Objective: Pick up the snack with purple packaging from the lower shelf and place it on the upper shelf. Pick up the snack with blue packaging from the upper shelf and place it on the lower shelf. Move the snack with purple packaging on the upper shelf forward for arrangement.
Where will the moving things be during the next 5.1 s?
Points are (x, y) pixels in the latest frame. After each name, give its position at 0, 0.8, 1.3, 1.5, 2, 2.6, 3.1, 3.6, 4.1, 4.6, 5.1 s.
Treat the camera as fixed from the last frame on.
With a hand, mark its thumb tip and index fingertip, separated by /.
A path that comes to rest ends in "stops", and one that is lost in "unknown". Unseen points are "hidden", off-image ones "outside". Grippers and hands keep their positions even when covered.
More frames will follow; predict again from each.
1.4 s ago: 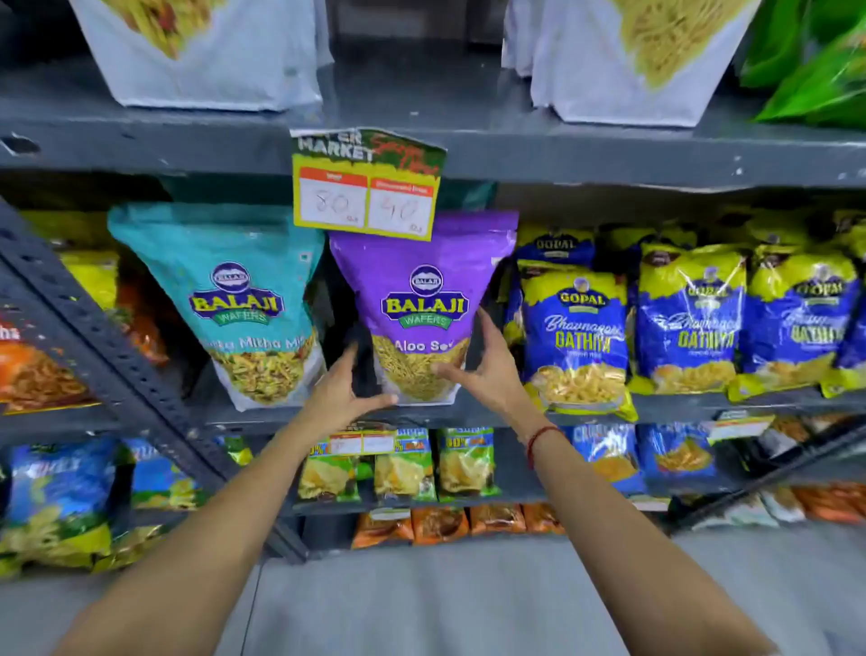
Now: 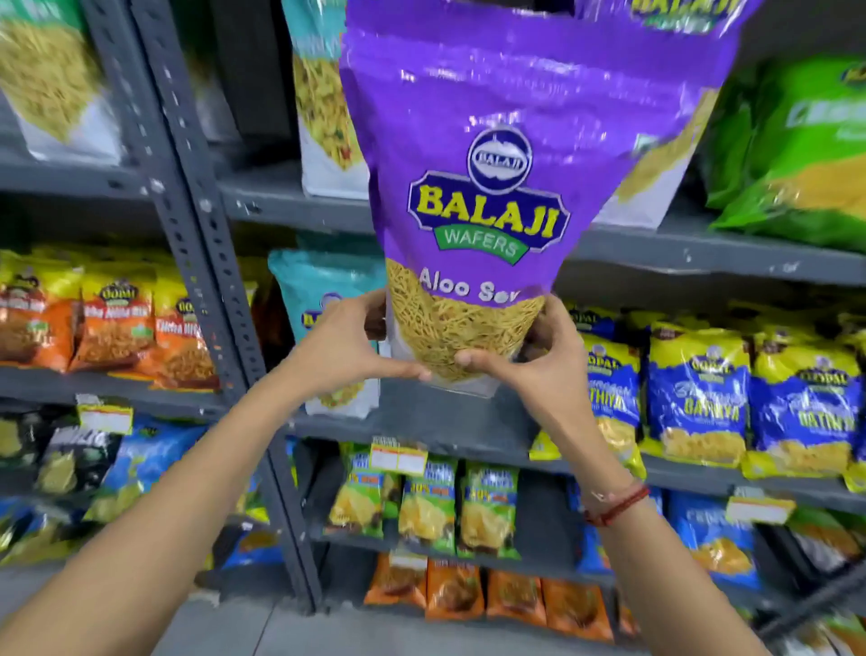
purple Balaji Aloo Sev pouch: (484, 223) (521, 23) (510, 17) stops
teal Balaji Khatta Mitha Mix pouch: (325, 74) (325, 74) (325, 74) outside outside outside (354, 235) (435, 327) (462, 334) stops
left hand: (430, 378)/(424, 315) (477, 161)/(458, 117) (308, 17)/outside (332, 104)/(310, 71) (316, 133)/(297, 89) (259, 186)/(221, 102) (345, 356)/(321, 287) (429, 399)/(407, 343) (439, 391)/(423, 348) (441, 389)/(427, 347) (437, 383)/(415, 346)
right hand: (456, 351)/(505, 297) (506, 104)/(541, 90) (331, 107)/(390, 60) (348, 125)/(408, 81) (340, 87)/(399, 80) (288, 150)/(338, 105) (366, 328)/(398, 286) (448, 385)/(472, 345) (462, 386)/(487, 364) (467, 383)/(492, 363) (473, 368)/(505, 345)

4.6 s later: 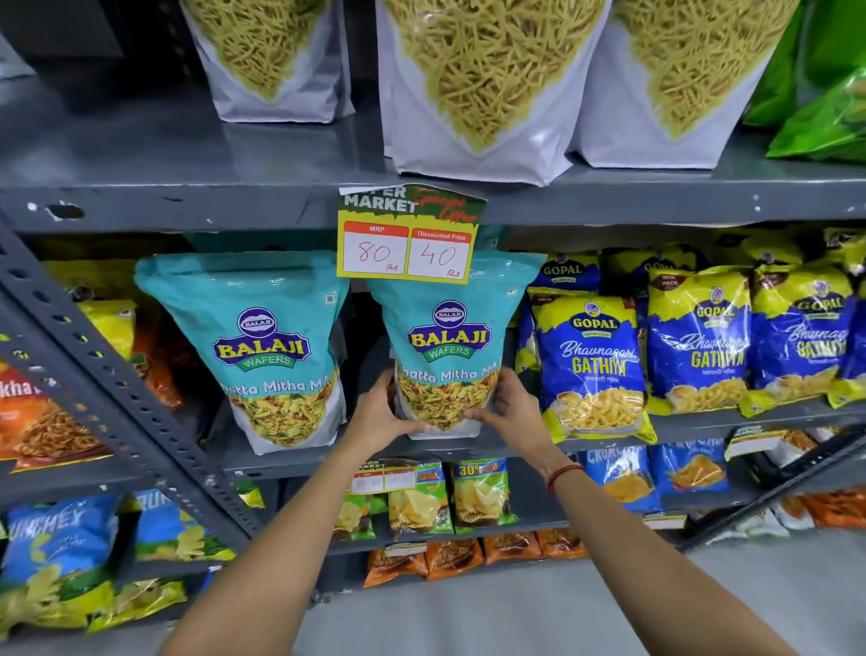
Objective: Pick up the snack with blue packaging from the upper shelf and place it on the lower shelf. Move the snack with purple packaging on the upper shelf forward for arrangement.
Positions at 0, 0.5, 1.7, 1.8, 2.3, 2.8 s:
purple Balaji Aloo Sev pouch: (484, 47) (484, 47) outside outside outside outside
teal Balaji Khatta Mitha Mix pouch: (447, 346) (448, 350) (465, 347) stops
left hand: (432, 425)/(403, 372) (427, 422)/(389, 376) (369, 124)/outside (314, 117)/outside (237, 170)/(210, 58) (195, 174)/(173, 63)
right hand: (461, 412)/(483, 377) (471, 402)/(501, 361) (429, 100)/(464, 11) (375, 101)/(407, 7) (306, 173)/(352, 68) (262, 165)/(318, 40)

